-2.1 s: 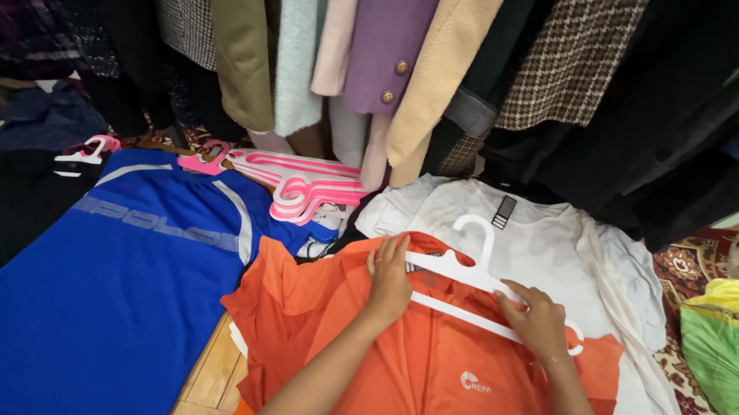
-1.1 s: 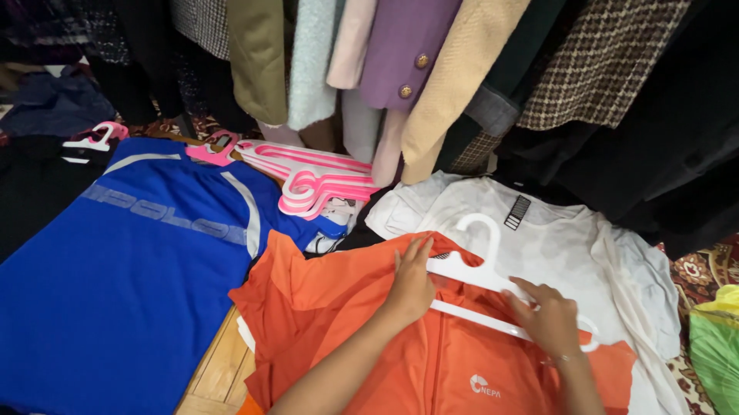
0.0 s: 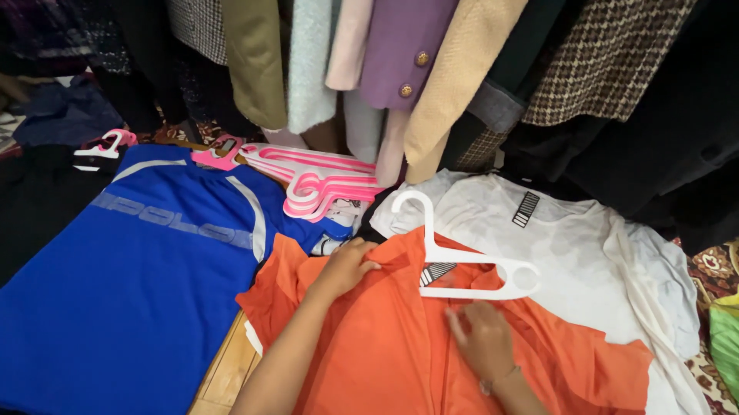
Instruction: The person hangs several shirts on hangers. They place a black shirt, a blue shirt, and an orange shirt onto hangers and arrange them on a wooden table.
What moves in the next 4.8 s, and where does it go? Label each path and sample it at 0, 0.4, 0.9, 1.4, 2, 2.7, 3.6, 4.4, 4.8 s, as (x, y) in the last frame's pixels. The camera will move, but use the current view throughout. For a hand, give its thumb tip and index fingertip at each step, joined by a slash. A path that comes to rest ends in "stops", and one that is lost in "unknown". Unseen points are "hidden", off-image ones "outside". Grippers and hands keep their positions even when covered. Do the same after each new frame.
orange zip-neck shirt: (421, 352) (431, 356) (428, 381) (436, 368) (437, 354) (436, 348) (437, 347) (437, 341) (440, 340)
white plastic hanger: (436, 252) (437, 261) (438, 274) (457, 274) (460, 266) (460, 270) (459, 266) (460, 259) (455, 254)
left hand: (379, 264)/(381, 250) (378, 265)/(385, 249) (375, 262)/(394, 250) (402, 274)/(410, 254) (381, 252)/(381, 243) (381, 253)/(381, 247) (386, 251)/(386, 247) (389, 248)/(392, 242) (431, 316)/(435, 291)
right hand: (450, 310)/(465, 319) (496, 324)/(497, 318) (549, 313)/(545, 311) (455, 289)/(472, 265) (474, 281)/(484, 269) (494, 281)/(487, 282) (490, 257)/(492, 254) (474, 246)/(482, 248) (470, 238)/(477, 238)

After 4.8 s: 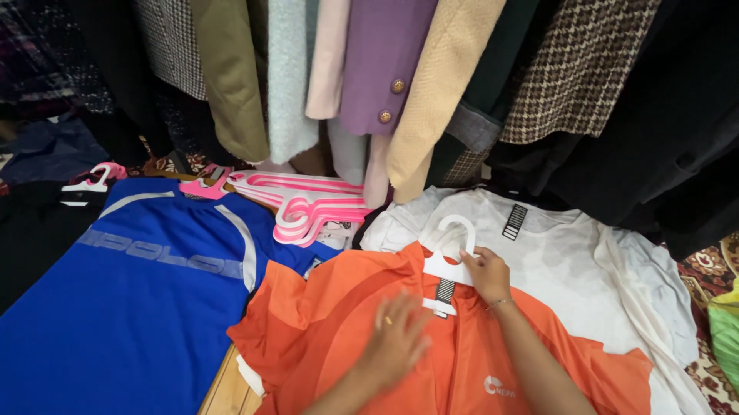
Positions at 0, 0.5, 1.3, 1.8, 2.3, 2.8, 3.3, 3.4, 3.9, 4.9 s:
left hand: (427, 336)/(430, 310) outside outside outside outside outside (435, 409)/outside (435, 396)/(445, 394) (440, 406)/(440, 413) (447, 391)/(441, 392)
right hand: (462, 252)/(470, 252) (448, 363)/(450, 362) outside outside (442, 414)/outside (444, 408)/outside outside outside outside outside

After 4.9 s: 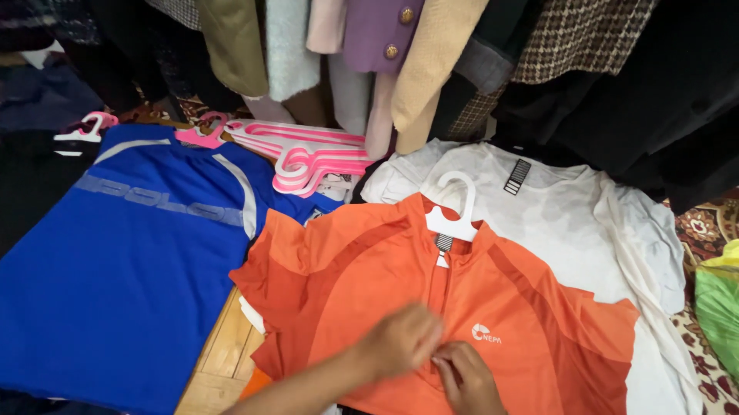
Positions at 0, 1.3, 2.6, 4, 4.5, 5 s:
orange zip-neck shirt: (439, 297) (433, 322) (431, 324) (429, 313) (408, 302) (294, 275)
white plastic hanger: (450, 226) (450, 226) (450, 226) (452, 231) (426, 206) (286, 180)
left hand: (438, 330)/(432, 331) (426, 371)/(435, 372) (409, 405)/(427, 393) (292, 315)/(288, 323) (283, 337)/(263, 363) (145, 346)/(153, 329)
right hand: (441, 360)/(440, 358) (445, 363)/(440, 366) (443, 363)/(443, 370) (512, 265)/(516, 250) (486, 236)/(483, 222) (355, 197)/(353, 182)

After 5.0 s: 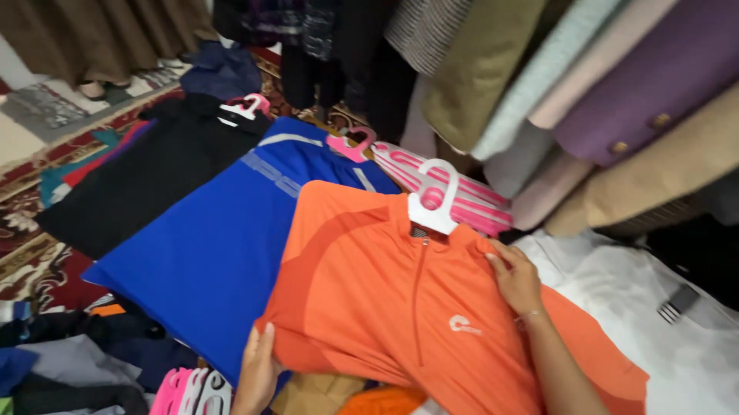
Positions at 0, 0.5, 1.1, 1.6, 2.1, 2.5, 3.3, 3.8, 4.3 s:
orange zip-neck shirt: (410, 311) (260, 248) (294, 234) (292, 225) (291, 222) (291, 222) (297, 234) (291, 247) (269, 265)
white plastic hanger: (432, 217) (324, 153) (340, 148) (350, 146) stops
left hand: (268, 326)/(272, 310) (74, 223)/(81, 203) (198, 258)/(174, 240) (136, 240)/(116, 230) (137, 235)/(124, 221) (137, 238)/(129, 221) (166, 241)/(154, 229) (157, 262)/(148, 241) (110, 261)/(102, 246)
right hand: (490, 255)/(491, 239) (375, 192)/(377, 182) (374, 178)/(381, 180) (382, 179)/(385, 182) (371, 185)/(386, 178) (365, 191)/(385, 165) (353, 248)/(364, 241) (343, 333)/(357, 338) (292, 406)/(288, 403)

